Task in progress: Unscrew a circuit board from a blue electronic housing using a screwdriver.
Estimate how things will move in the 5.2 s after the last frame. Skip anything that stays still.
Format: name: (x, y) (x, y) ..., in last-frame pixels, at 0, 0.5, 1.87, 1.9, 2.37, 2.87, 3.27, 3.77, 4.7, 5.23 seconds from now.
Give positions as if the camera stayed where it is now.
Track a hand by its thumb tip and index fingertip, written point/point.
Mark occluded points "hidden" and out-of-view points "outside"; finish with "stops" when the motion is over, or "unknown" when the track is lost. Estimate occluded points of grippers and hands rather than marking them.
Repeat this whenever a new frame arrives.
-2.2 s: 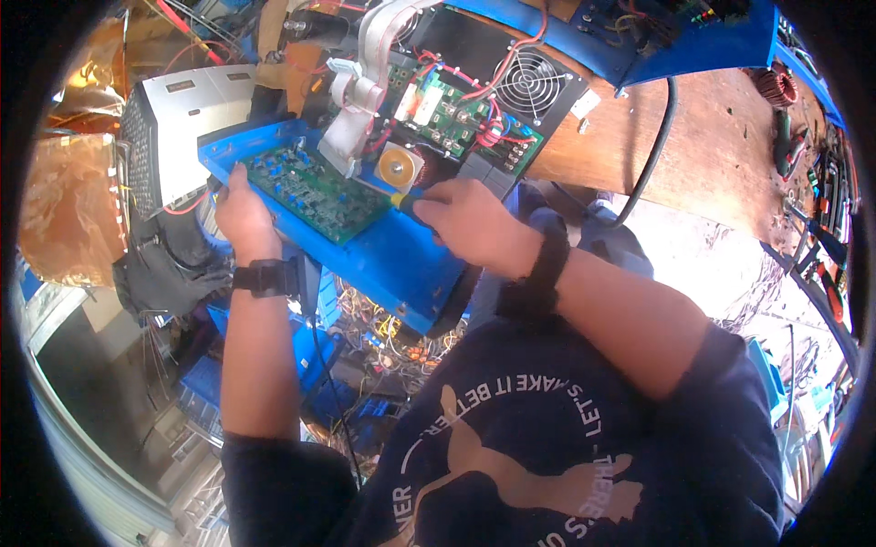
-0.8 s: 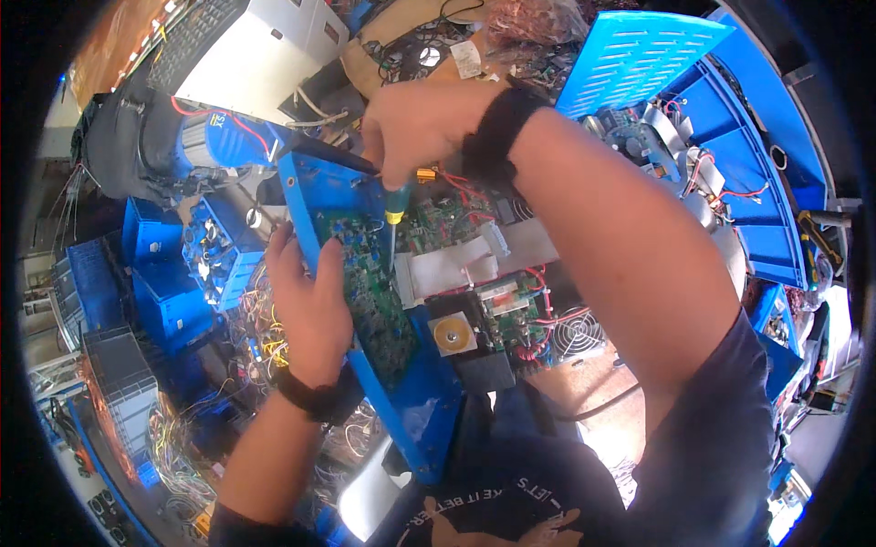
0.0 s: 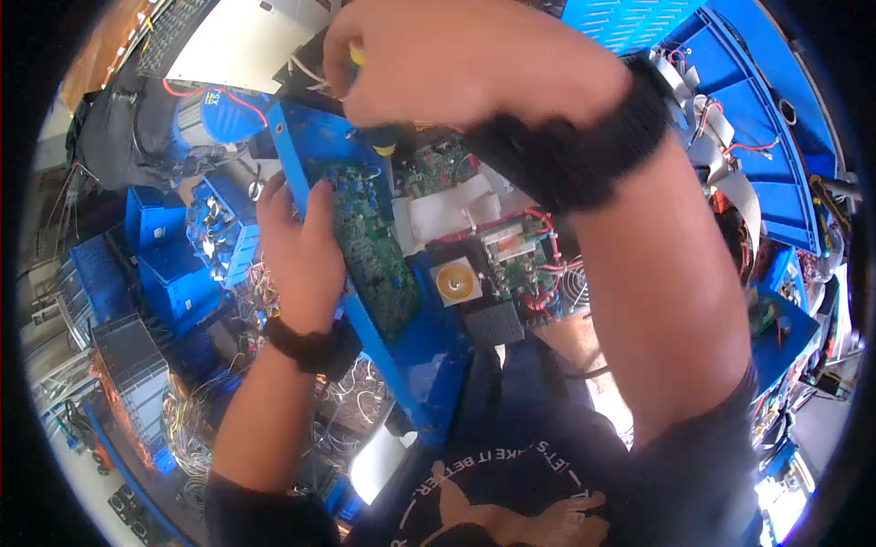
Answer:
green and yellow screwdriver: (382, 142) (460, 314) (434, 319) (432, 318) (422, 318) (434, 320) (425, 322) (431, 319) (452, 313) (443, 310)
blue housing panel with green circuit board: (372, 271) (371, 273) (337, 260) (336, 261) (355, 262) (362, 262) (366, 260) (362, 260) (371, 267) (367, 267)
left hand: (322, 186)/(308, 178) (310, 164)/(308, 177) (289, 155)/(298, 150) (291, 155)/(300, 149) (298, 162)/(302, 174) (301, 161)/(299, 169) (310, 162)/(310, 173) (311, 160)/(315, 167) (314, 165)/(316, 166) (311, 167)/(310, 171)
right hand: (367, 105)/(376, 88) (499, 355)/(483, 342) (437, 362)/(442, 330) (434, 362)/(441, 330) (420, 357)/(432, 326) (435, 325)/(432, 332) (411, 348)/(425, 358) (440, 350)/(449, 337) (462, 322)/(447, 328) (443, 327)/(437, 326)

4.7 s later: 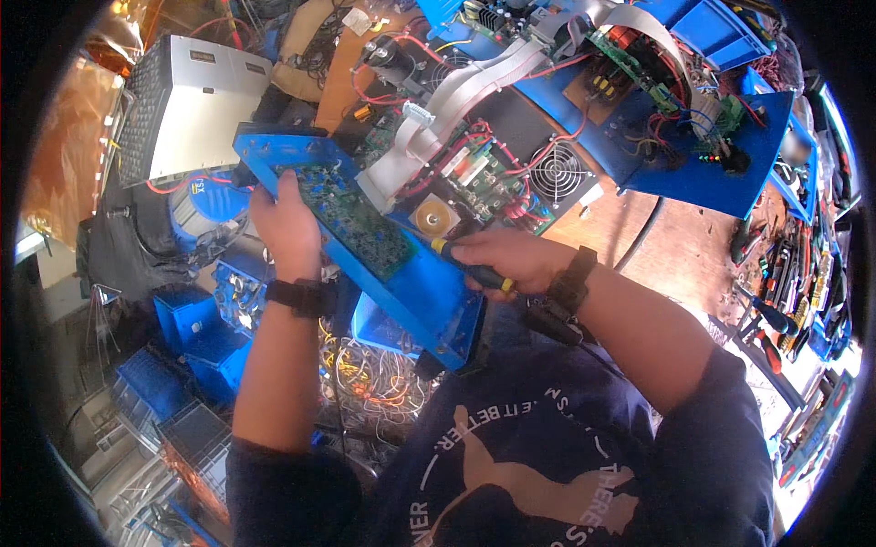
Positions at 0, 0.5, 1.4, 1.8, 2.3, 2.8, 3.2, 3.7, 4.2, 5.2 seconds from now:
green and yellow screwdriver: (443, 249) (435, 250) (432, 247) (427, 245) (437, 248) (435, 252) (440, 249) (427, 249) (419, 249) (596, 273)
blue housing panel with green circuit board: (363, 239) (361, 243) (362, 241) (363, 239) (365, 240) (364, 241) (363, 243) (362, 242) (359, 239) (389, 254)
left hand: (285, 171)/(290, 175) (285, 175)/(288, 183) (284, 176)/(290, 183) (287, 174)/(287, 179) (284, 172)/(286, 178) (286, 171)/(289, 178) (287, 172)/(293, 184) (287, 172)/(290, 181) (287, 173)/(289, 178) (322, 130)/(296, 111)
right hand: (453, 251)/(447, 266) (438, 262)/(439, 269) (436, 255)/(442, 265) (426, 261)/(437, 269) (440, 255)/(448, 262) (436, 265)/(443, 260) (457, 269)/(457, 248) (425, 248)/(433, 267) (436, 272)/(438, 253) (606, 303)/(605, 270)

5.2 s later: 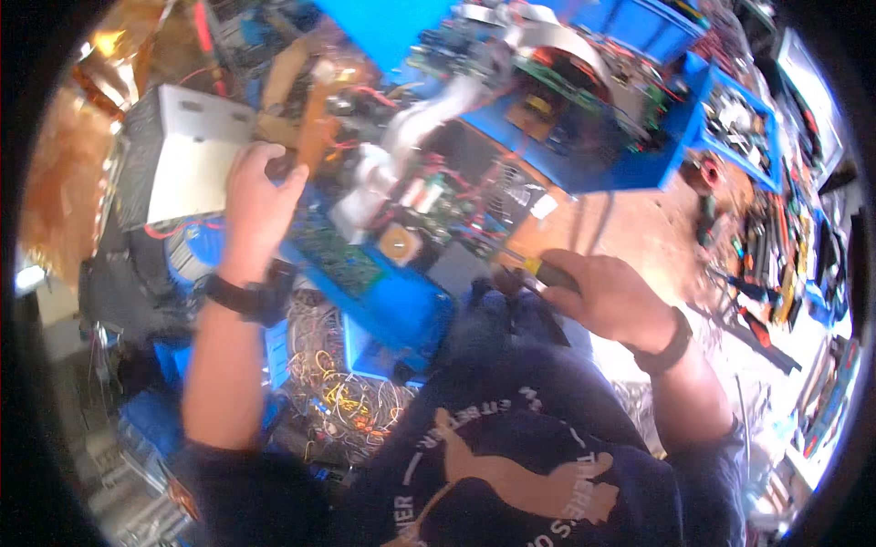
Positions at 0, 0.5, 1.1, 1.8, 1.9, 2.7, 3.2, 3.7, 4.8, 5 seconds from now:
green and yellow screwdriver: (538, 268) (663, 308) (653, 304) (609, 325) (599, 326) (352, 204) (335, 182) (329, 175) (316, 158) (318, 174)
blue housing panel with green circuit board: (353, 273) (336, 282) (336, 282) (336, 282) (336, 282) (344, 267) stops
grey ribbon cable: (372, 181) (348, 176) (359, 172) (376, 168) (375, 168) (351, 200) stops
left hand: (292, 174)/(270, 160) (348, 228)/(343, 215) (336, 192)/(316, 167) (365, 153)/(356, 129) (361, 146)/(343, 124) (278, 211)/(264, 193) (279, 215)/(235, 214) (273, 231)/(236, 217) stops
right hand: (550, 293)/(548, 264) (667, 338)/(667, 303) (659, 334)/(659, 302) (625, 355)/(621, 321) (617, 356)/(612, 323) (378, 180)/(362, 166) (333, 162)/(339, 155) (330, 151)/(321, 152) (311, 135)/(308, 125) (320, 153)/(321, 148)

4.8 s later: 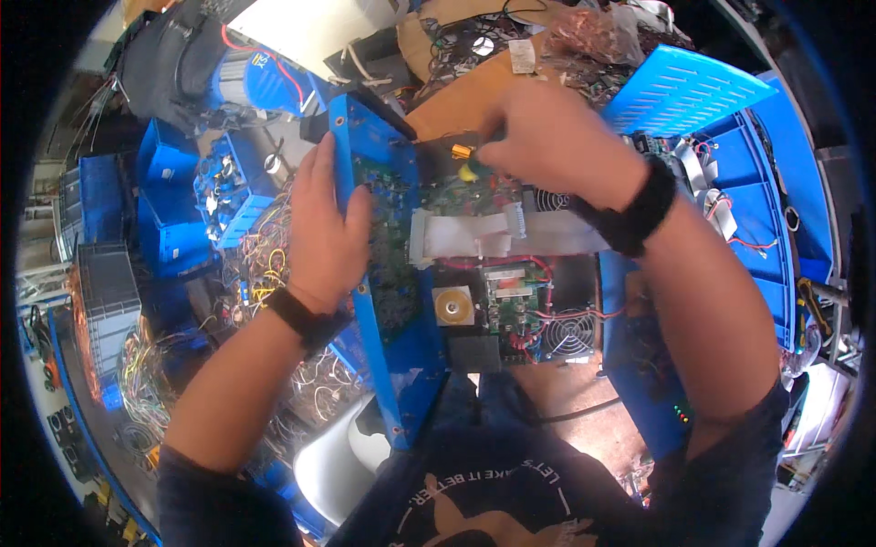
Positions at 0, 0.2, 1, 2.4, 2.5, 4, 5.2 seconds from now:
green and yellow screwdriver: (471, 170) (455, 186) (479, 218) (489, 224) (487, 224) (464, 268) (404, 298)
right hand: (491, 145)/(493, 125) (480, 172)/(480, 158) (518, 216)/(501, 194) (532, 220)/(519, 200) (530, 221)/(517, 201) (498, 291)/(488, 267) (400, 365)/(398, 343)

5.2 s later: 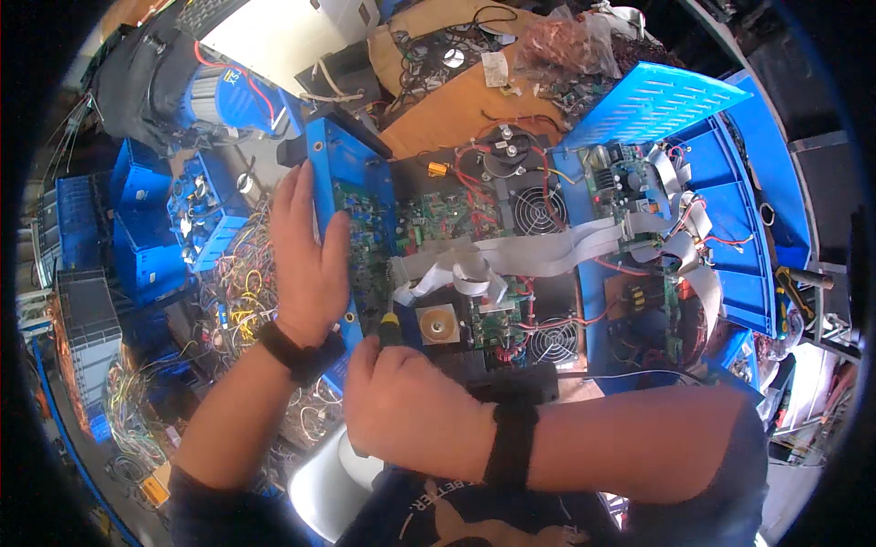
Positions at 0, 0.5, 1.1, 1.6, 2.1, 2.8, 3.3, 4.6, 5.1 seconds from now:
green and yellow screwdriver: (390, 324) (459, 276) (400, 326) (445, 290) (394, 323) (459, 291) (461, 263) hidden hidden
right hand: (392, 390)/(389, 369) (496, 286)/(479, 260) (407, 393)/(402, 364) (477, 322)/(465, 295) (393, 395)/(390, 351) (499, 314)/(482, 284) (508, 268)/(481, 250) (445, 326)/(448, 317) (422, 311)/(422, 298)

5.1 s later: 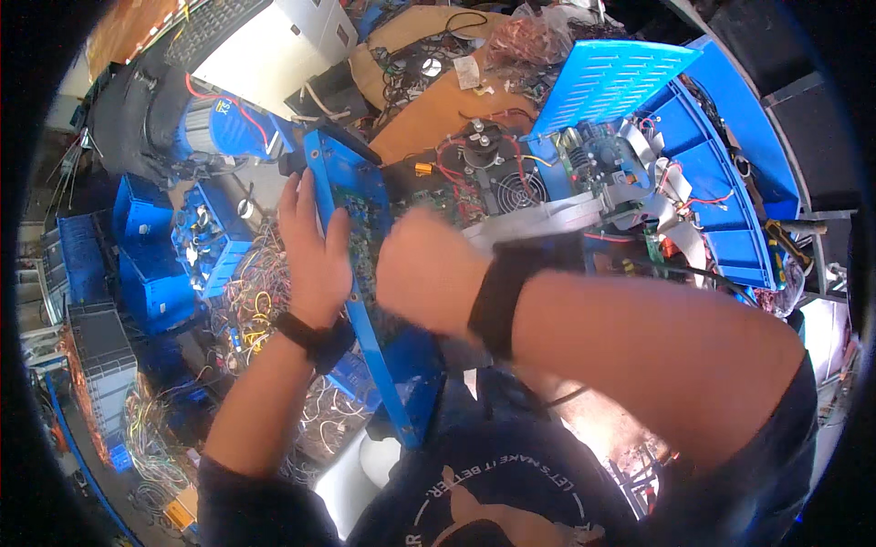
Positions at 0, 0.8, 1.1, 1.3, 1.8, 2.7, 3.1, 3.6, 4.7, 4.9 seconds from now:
green and yellow screwdriver: hidden (426, 280) (409, 292) (401, 298) (411, 317) (420, 351) (414, 268) (445, 286) (425, 305) (407, 303)
right hand: (421, 290)/(420, 279) (438, 291)/(439, 276) (419, 350)/(419, 332) (422, 345)/(425, 330) (409, 313)/(411, 324) (414, 332)/(408, 340) (430, 312)/(442, 291) (466, 314)/(482, 305) (434, 302)/(429, 321) (405, 336)/(415, 343)

